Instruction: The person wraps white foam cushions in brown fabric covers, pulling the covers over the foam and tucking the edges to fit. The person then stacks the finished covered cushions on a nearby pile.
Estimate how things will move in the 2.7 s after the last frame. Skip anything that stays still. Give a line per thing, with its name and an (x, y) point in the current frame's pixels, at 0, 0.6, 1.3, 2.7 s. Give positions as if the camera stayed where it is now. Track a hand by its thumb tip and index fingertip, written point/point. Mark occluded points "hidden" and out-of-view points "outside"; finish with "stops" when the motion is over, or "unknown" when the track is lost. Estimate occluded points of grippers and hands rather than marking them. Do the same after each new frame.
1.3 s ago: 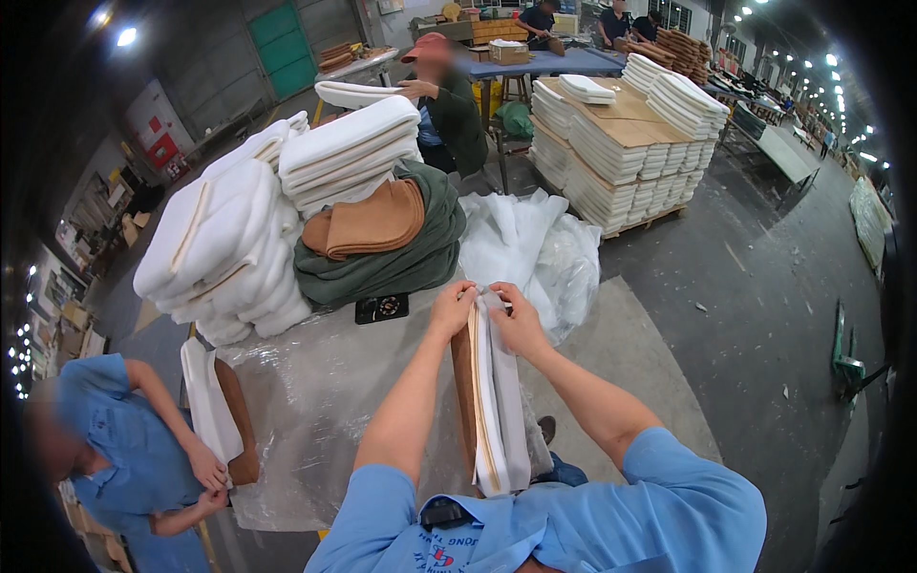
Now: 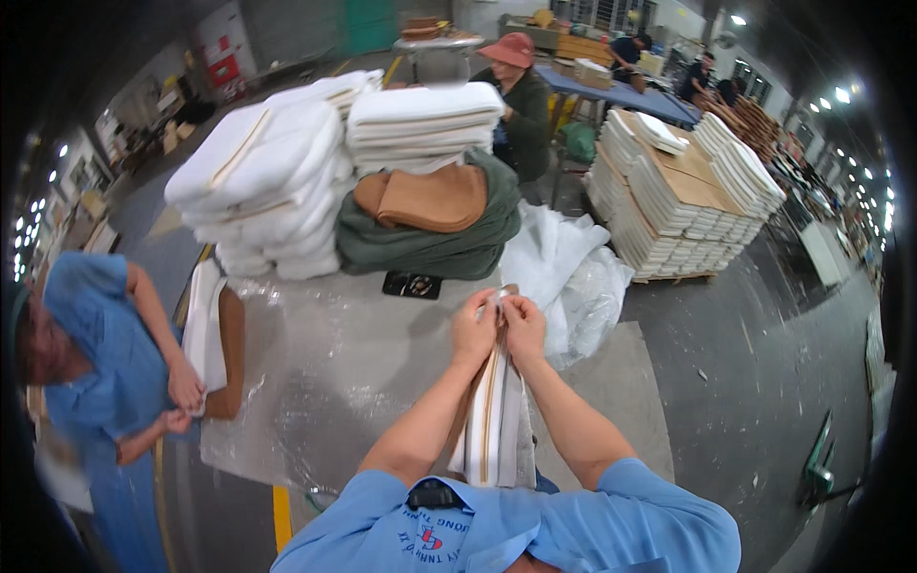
white foam cushion with brown fabric cover: (491, 398) (482, 398) (476, 404) (473, 384)
left hand: (485, 298)/(488, 289) (379, 370)/(372, 369) (352, 503)/(345, 495) (505, 291)/(514, 290)
right hand: (500, 300)/(496, 301) (471, 323)/(474, 292) (468, 330)/(474, 304) (505, 303)/(504, 322)

